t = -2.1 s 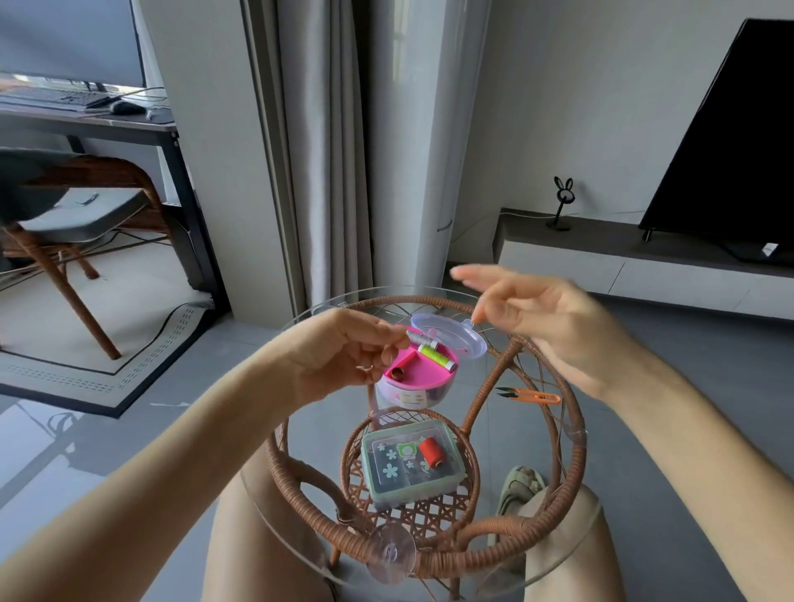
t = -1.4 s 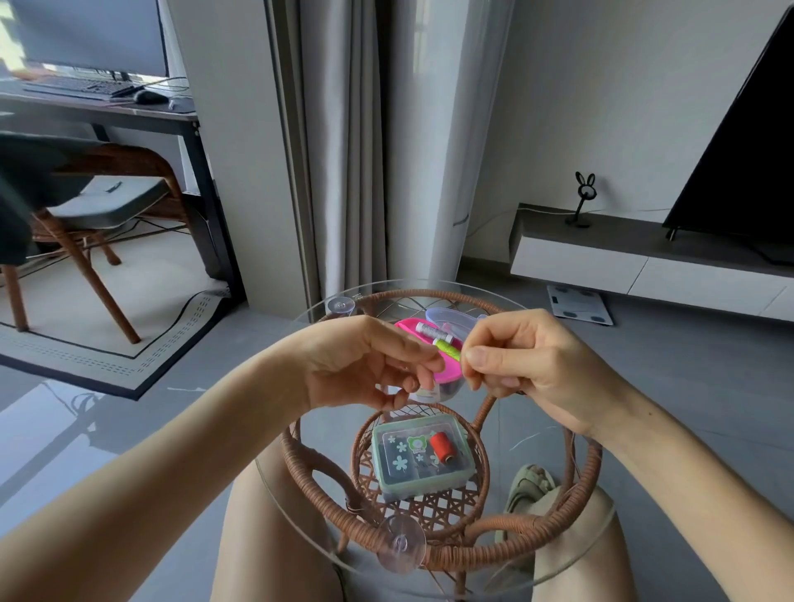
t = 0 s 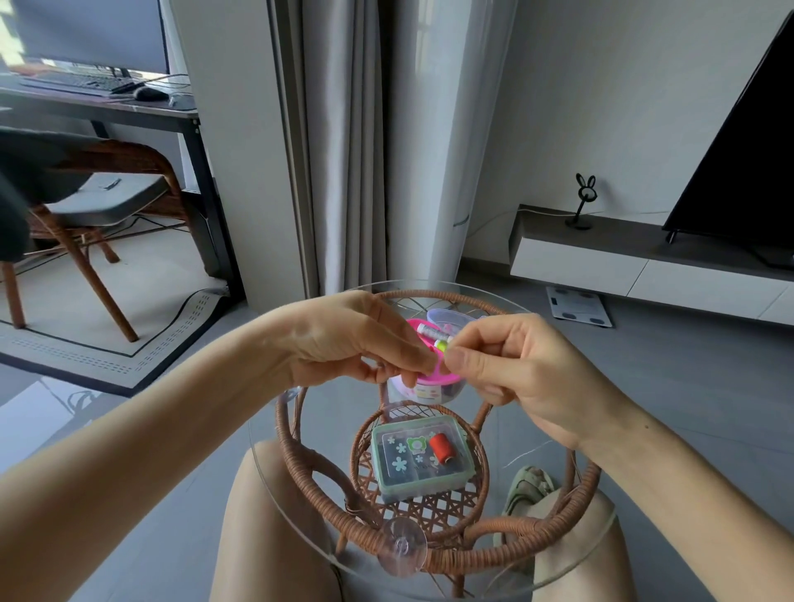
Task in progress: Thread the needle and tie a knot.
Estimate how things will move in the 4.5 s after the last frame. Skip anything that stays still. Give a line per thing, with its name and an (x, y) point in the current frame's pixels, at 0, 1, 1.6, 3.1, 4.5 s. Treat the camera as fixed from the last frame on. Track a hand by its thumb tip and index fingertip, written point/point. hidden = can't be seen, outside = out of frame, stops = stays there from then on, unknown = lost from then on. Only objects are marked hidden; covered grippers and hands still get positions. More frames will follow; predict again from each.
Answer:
sewing needle with white thread: (440, 359) (465, 350) (468, 348) (471, 376) (483, 389)
left hand: (433, 373)/(434, 380) (462, 363)/(476, 383) (468, 362)/(482, 389) (472, 378)/(446, 373) (473, 396)/(451, 385)
right hand: (444, 359)/(442, 375) (454, 337)/(464, 380) (463, 333)/(472, 365) (478, 372)/(466, 387) (481, 381)/(480, 396)

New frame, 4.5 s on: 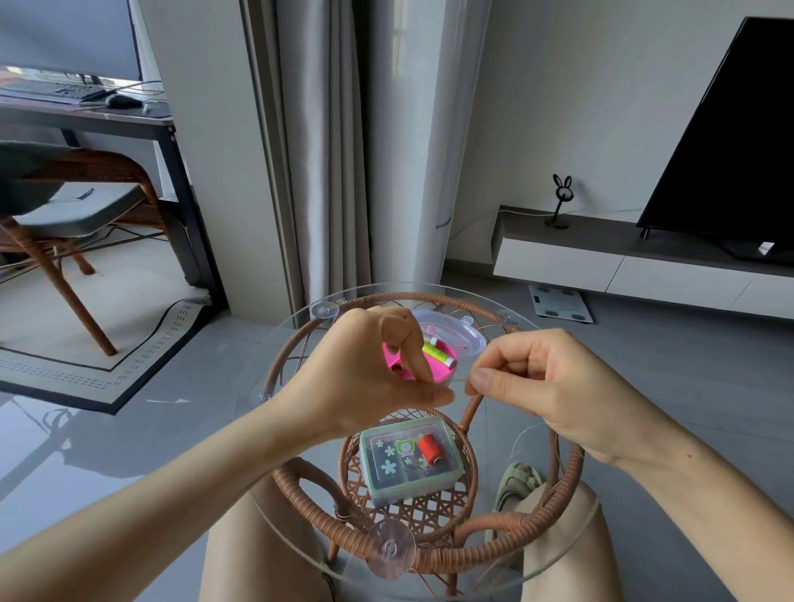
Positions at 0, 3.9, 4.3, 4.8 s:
sewing needle with white thread: (460, 386) (486, 405) (566, 385) (682, 357)
left hand: (452, 394)/(429, 384) (278, 270)/(282, 266) (169, 267)/(188, 249) unknown
right hand: (459, 379)/(457, 393) (482, 407)/(484, 414) (643, 387)/(663, 395) (684, 362)/(689, 348)

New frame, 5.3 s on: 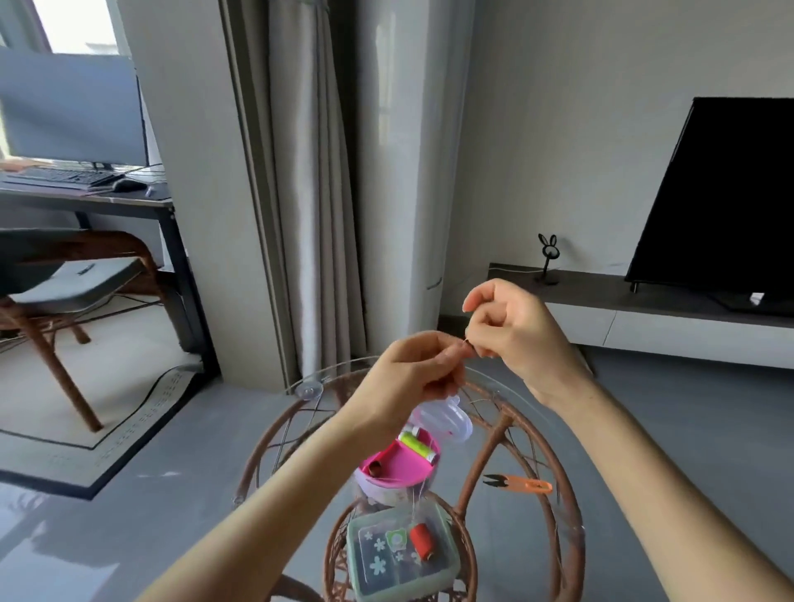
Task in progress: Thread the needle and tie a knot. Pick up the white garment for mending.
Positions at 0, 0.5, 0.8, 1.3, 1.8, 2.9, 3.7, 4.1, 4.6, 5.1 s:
sewing needle with white thread: (468, 345) (400, 264) (207, 502) outside outside hidden hidden hidden hidden hidden
left hand: (454, 350)/(472, 364) (356, 338)/(359, 326) (96, 586)/(128, 554) outside outside unknown
right hand: (466, 334)/(463, 313) (387, 275)/(378, 289) (203, 514)/(186, 553) outside outside unknown

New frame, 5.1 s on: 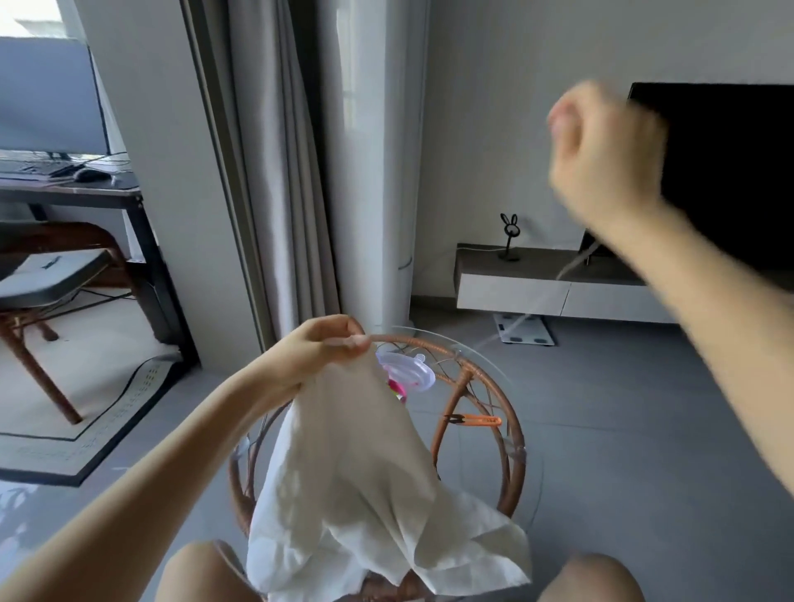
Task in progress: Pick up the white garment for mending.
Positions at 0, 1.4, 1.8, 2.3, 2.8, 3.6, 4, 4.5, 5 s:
white garment: (366, 490) (366, 518) (373, 508) (372, 513) (375, 511) (378, 523) (384, 522) (387, 515) (373, 511)
left hand: (377, 344)/(365, 355) (369, 489)/(374, 482) (367, 454)/(371, 466) (385, 488)/(377, 481) (375, 472)/(380, 467) (438, 478)/(431, 430) (442, 471)/(437, 472) (412, 437)/(417, 454) (430, 465)/(425, 477)
right hand: (572, 119)/(562, 113) (419, 486)/(409, 468) (429, 466)/(422, 481) (430, 461)/(432, 483) (421, 478)/(418, 468) (434, 452)/(424, 470) (432, 466)/(430, 480) (425, 451)/(420, 470) (425, 463)/(416, 471)

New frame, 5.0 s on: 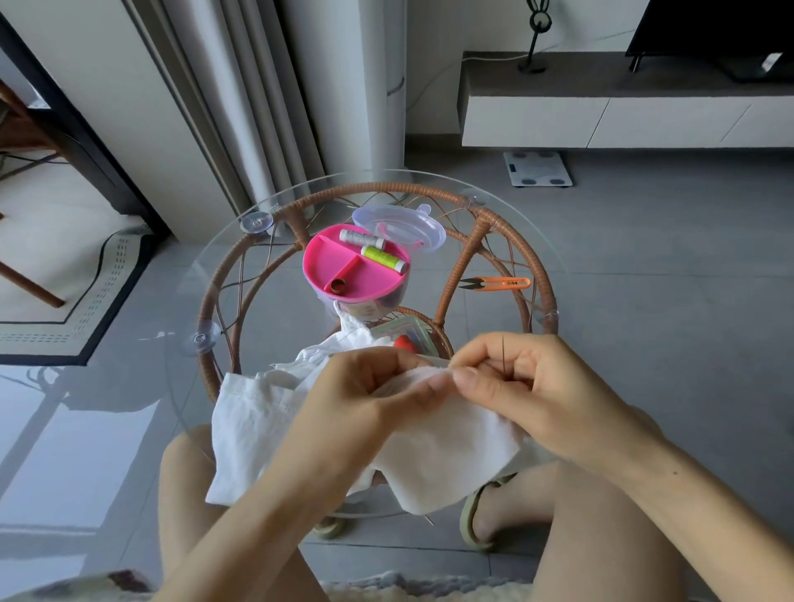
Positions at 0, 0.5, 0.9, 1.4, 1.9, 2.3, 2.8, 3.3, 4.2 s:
sewing needle with white thread: (504, 356) (514, 383) (457, 379) (455, 377) (457, 379) (460, 380) (466, 379) (454, 375) (434, 354)
left hand: (461, 382)/(450, 387) (449, 378)/(449, 381) (442, 371)/(445, 383) (440, 375)/(446, 383) (450, 376)/(447, 383) (447, 378)/(456, 384) (446, 378)/(462, 397) (460, 390)/(468, 401) (456, 349)/(447, 376)
right hand: (451, 372)/(436, 380) (484, 393)/(465, 377) (468, 392)/(470, 415) (468, 391)/(473, 414) (466, 394)/(474, 413) (459, 381)/(465, 406) (466, 376)/(470, 396) (458, 382)/(459, 393) (443, 338)/(433, 347)

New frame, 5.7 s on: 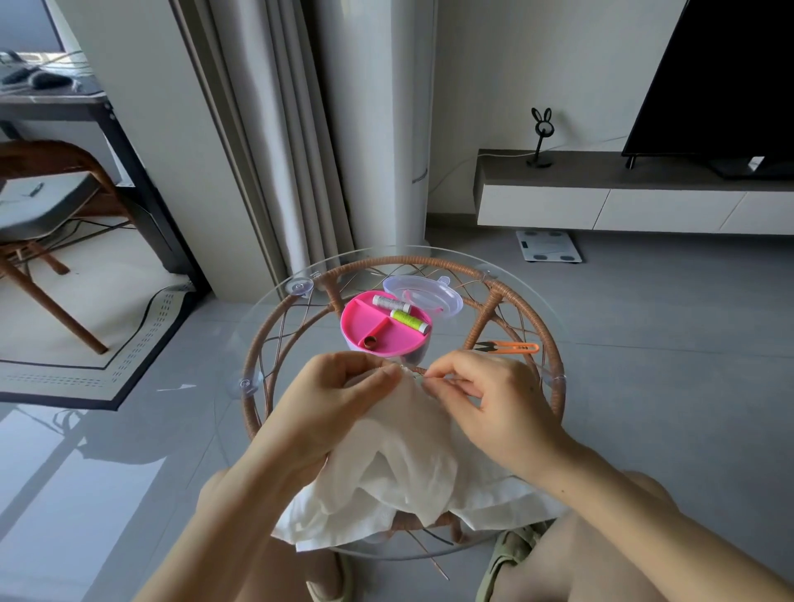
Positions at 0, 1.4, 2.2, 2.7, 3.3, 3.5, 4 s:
sewing needle with white thread: (416, 372) hidden hidden (451, 402) (441, 392) (438, 389) (424, 361)
left hand: (399, 368)/(409, 384) (416, 366)/(422, 381) (440, 393)/(438, 414) (430, 389)/(437, 406) (425, 392)/(436, 410) (422, 394)/(431, 412) (435, 394)/(443, 408)
right hand: (426, 376)/(423, 376) (458, 329)/(437, 292) (456, 395)/(457, 389) (462, 403)/(466, 416) (457, 383)/(443, 368) (443, 400)/(438, 400) (418, 354)/(419, 354)

